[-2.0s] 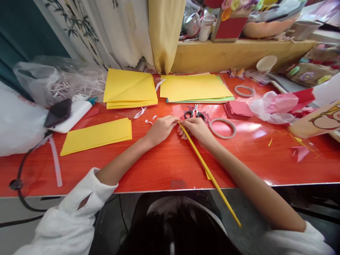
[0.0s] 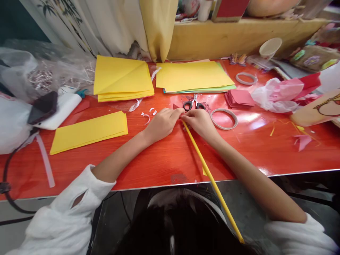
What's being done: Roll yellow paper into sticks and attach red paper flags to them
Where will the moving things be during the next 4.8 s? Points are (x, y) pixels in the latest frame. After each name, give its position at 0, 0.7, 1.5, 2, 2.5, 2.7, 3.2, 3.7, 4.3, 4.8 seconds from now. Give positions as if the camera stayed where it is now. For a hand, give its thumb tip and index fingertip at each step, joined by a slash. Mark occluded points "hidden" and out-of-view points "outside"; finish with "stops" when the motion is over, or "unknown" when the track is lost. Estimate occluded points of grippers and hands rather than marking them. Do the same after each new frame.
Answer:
rolled yellow paper stick: (210, 175) (206, 159) (206, 152) (200, 156) (196, 158) (199, 156) (203, 152) (200, 156) (200, 156) (196, 153)
red paper flag: (176, 108) (174, 103) (171, 98) (169, 98) (167, 99) (169, 94) (171, 91) (168, 94) (168, 96) (165, 91)
left hand: (178, 118)/(183, 114) (175, 115)/(180, 111) (179, 106)/(177, 110) (180, 106)/(177, 111) (177, 104)/(174, 111) (173, 96)/(175, 107) (176, 98)/(174, 106) (180, 101)/(175, 111) (174, 100)/(172, 106) (175, 100)/(170, 99)
right hand: (181, 117)/(182, 122) (180, 117)/(181, 110) (180, 113)/(180, 106) (176, 113)/(184, 108) (173, 116)/(177, 121) (178, 112)/(178, 117) (181, 108)/(174, 116) (174, 114)/(173, 122) (173, 114)/(171, 122) (172, 117)/(166, 121)

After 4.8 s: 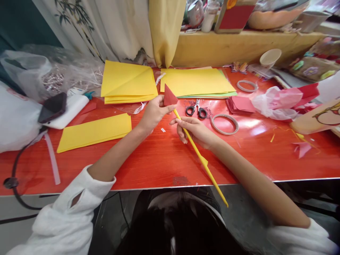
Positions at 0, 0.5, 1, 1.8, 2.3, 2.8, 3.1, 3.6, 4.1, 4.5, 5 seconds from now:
rolled yellow paper stick: (199, 155) (198, 150) (196, 151) (198, 162) (200, 159) stops
thin roll of white tape: (225, 125) (225, 125) (225, 125) (222, 125) (205, 97) (187, 105) (188, 116) (185, 123) hidden hidden hidden
left hand: (179, 105)/(174, 103) (179, 102)/(175, 109) (177, 102)/(173, 108) (172, 120)/(171, 120) (174, 115)/(174, 114) (185, 113)/(186, 111) (184, 112)/(183, 116) (182, 109)/(181, 117) (180, 110)/(179, 112) (179, 111)/(183, 111) (176, 110)/(179, 104)
right hand: (176, 120)/(170, 125) (180, 116)/(172, 122) (179, 116)/(172, 119) (210, 118)/(217, 119) (206, 105)/(208, 106) (187, 116)/(191, 115) (185, 116)/(185, 119) (186, 111)/(187, 119) (223, 96)/(219, 95) (210, 106)/(209, 105) (206, 109)/(212, 97)

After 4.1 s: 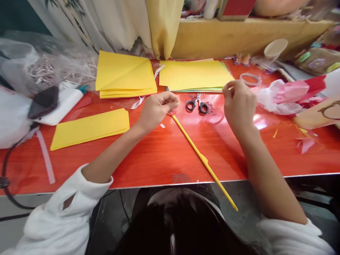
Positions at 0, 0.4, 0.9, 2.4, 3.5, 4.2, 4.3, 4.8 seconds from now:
left hand: (180, 103)/(179, 106) (180, 105)/(184, 105) (176, 104)/(179, 97) (173, 111)/(175, 110) (172, 111)/(172, 113) stops
right hand: (227, 88)/(222, 88) (212, 100)/(210, 99) (208, 103)/(214, 90) (183, 113)/(186, 117) (174, 113)/(177, 117) (173, 114)/(176, 119) (172, 114)/(177, 117) (172, 108)/(179, 116)

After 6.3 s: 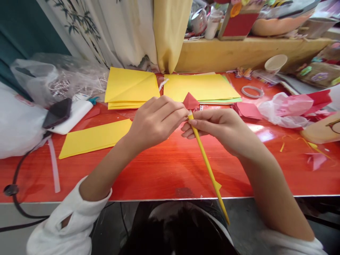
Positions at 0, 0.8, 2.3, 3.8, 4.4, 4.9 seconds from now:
red paper flag: (191, 102) (192, 107) (192, 101) (173, 102) (168, 101) (167, 102)
left hand: (181, 120)/(190, 115) (185, 125)/(190, 121) (177, 106)/(177, 109) (192, 113)/(184, 121) (185, 113)/(178, 119) (172, 97)/(174, 112)
right hand: (190, 122)/(182, 125) (189, 123)/(183, 128) (193, 116)/(188, 121) (180, 124)/(179, 130) (178, 128)/(179, 134) (175, 125)/(175, 132)

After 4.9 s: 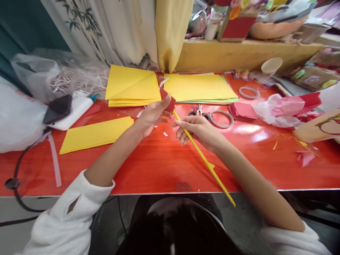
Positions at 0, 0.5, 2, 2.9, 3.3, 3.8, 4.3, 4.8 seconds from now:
rolled yellow paper stick: (203, 156) (191, 155) (165, 103) (172, 106) (173, 114) (166, 128) stops
red paper flag: (168, 100) (166, 98) (122, 59) (130, 55) (154, 63) (186, 97) stops
thin roll of white tape: (221, 119) (221, 119) (221, 119) (221, 119) (220, 120) (224, 95) (185, 112) (184, 129)
left hand: (173, 95)/(174, 110) (169, 99)/(169, 107) (166, 92)/(164, 101) (185, 111)/(181, 114) (179, 113)/(179, 111) (173, 113)/(171, 111) (179, 112)/(182, 101) (186, 115)/(187, 119)
right hand: (175, 122)/(175, 129) (172, 122)/(174, 128) (179, 119)/(178, 123) (181, 117)/(179, 124) (215, 120)/(221, 124) (218, 106)/(218, 107) (192, 122)/(191, 126) (183, 119)/(182, 122)

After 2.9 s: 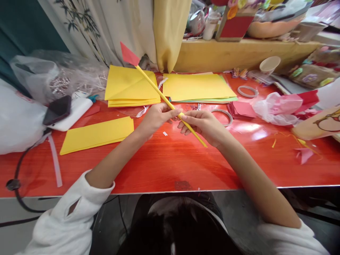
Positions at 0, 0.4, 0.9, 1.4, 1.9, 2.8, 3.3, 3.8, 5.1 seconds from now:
rolled yellow paper stick: (171, 106) (173, 113) (165, 127) (165, 127) (165, 127) (165, 127) (168, 124) (178, 126) (180, 127)
red paper flag: (129, 55) (152, 63) (185, 97) (185, 97) (185, 97) (185, 97) (194, 96) (218, 113) (225, 116)
thin roll of white tape: (221, 118) (219, 119) (223, 94) (184, 111) (184, 128) hidden hidden (237, 126) (237, 126)
left hand: (185, 110)/(180, 113) (178, 113)/(179, 110) (172, 112)/(170, 110) (178, 111)/(181, 101) (185, 114)/(186, 118) (160, 83)/(156, 93) (166, 128)/(171, 110) (171, 122)/(178, 111) (174, 123)/(177, 122)
right hand: (180, 117)/(179, 124) (215, 119)/(220, 123) (217, 104)/(217, 106) (191, 122)/(190, 125) (182, 118)/(182, 122) (211, 103)/(205, 106) (225, 119)/(227, 100) (178, 126)/(177, 123) (178, 126)/(176, 127)

